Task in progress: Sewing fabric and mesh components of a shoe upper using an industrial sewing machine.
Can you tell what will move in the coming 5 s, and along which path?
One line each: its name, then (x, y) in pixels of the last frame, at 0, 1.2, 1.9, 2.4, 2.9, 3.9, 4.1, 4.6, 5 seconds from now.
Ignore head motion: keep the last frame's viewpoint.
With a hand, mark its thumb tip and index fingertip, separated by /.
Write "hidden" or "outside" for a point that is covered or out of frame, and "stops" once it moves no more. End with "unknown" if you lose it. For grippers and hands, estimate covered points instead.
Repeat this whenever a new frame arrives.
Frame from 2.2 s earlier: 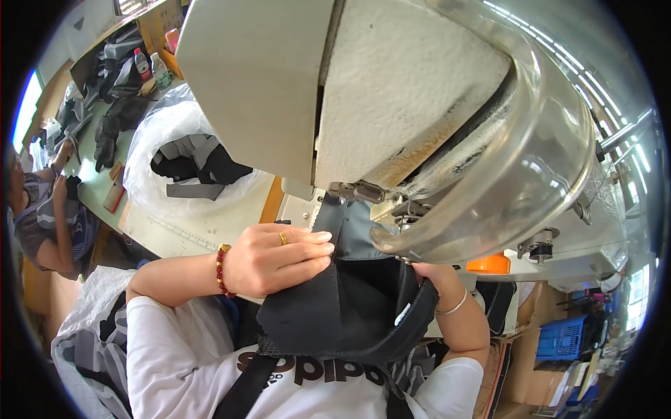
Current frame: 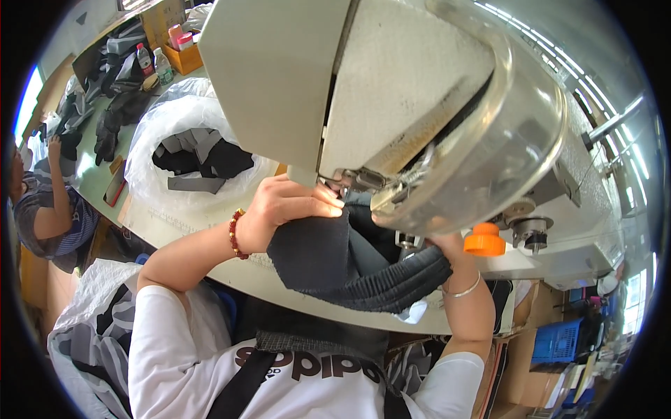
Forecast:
black and grey fabric shoe upper: (354, 257) (350, 223) (346, 229) (368, 223) (380, 200) (378, 212) (372, 216) (349, 225) (337, 231)
left hand: (312, 227)/(331, 213) (325, 185)/(327, 185) (321, 193)/(327, 194) (320, 188)/(327, 200) (340, 201)/(335, 185) (338, 202)/(340, 177) (332, 207)/(337, 187) (321, 193)/(326, 183) (310, 213)/(329, 201)
right hand: (409, 197)/(397, 196) (355, 253)/(361, 244) (395, 257)/(403, 260) (362, 275)/(343, 249) (415, 230)/(424, 217) (403, 233)/(404, 216) (387, 257)/(383, 240) (360, 270)/(362, 262) (362, 275)/(365, 265)

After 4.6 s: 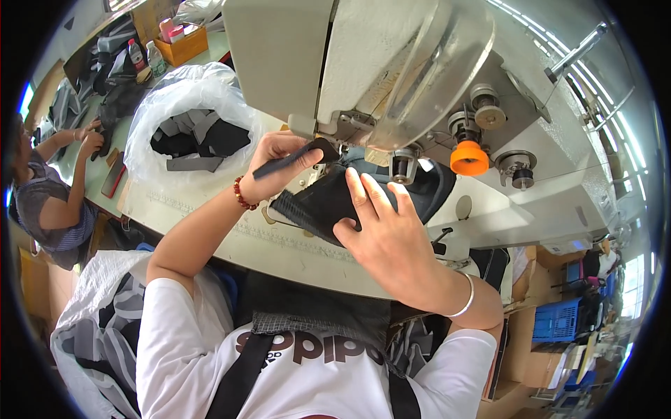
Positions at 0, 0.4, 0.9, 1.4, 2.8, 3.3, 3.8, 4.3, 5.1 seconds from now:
black and grey fabric shoe upper: (346, 191) (335, 195) (329, 212) (326, 210) (334, 216) (326, 202) (328, 203) (328, 204) (329, 195)
left hand: (318, 161)/(322, 152) (307, 178)/(326, 164) (297, 208)/(325, 186) (306, 206)/(327, 184) (316, 199)/(336, 183) (306, 193)/(323, 179) (312, 191)/(328, 180) (305, 193)/(328, 184) (277, 183)/(315, 175)
right hand: (359, 234)/(361, 226) (361, 239)/(363, 228) (356, 243)/(356, 221) (374, 236)/(380, 235) (361, 235)/(358, 209) (365, 221)/(367, 226) (365, 213)/(368, 219) (366, 218)/(367, 227) (365, 214)/(372, 220)

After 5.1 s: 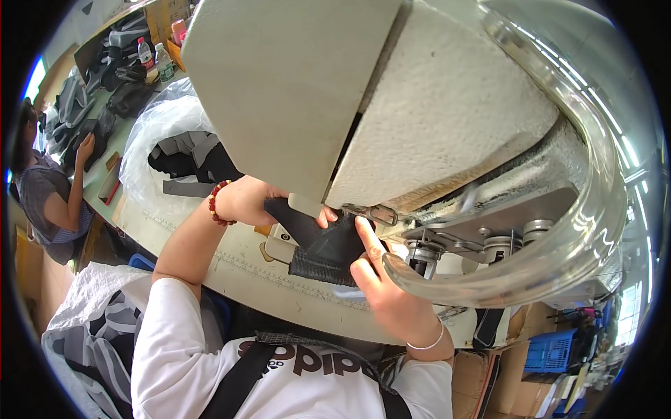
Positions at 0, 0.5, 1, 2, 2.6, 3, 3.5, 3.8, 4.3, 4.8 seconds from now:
black and grey fabric shoe upper: (331, 245) (342, 249) (344, 251) (348, 230) (352, 230) (350, 230) (342, 240) stops
left hand: (277, 225)/(319, 224) (288, 225)/(319, 221) (307, 238)/(334, 228) (324, 227)/(333, 213) (334, 247)/(347, 241) (329, 252)/(340, 245) (304, 256)/(335, 241) (306, 236)/(330, 222) (307, 266)/(328, 258) (301, 254)/(320, 250)
right hand: (368, 267)/(375, 276) (379, 266)/(384, 263) (406, 249)/(397, 250) (352, 296)/(345, 286) (388, 207)/(387, 202) (379, 235)/(377, 230) (358, 261)/(357, 256) (367, 268)/(360, 267) (360, 272)/(354, 274) (374, 263)/(352, 250)

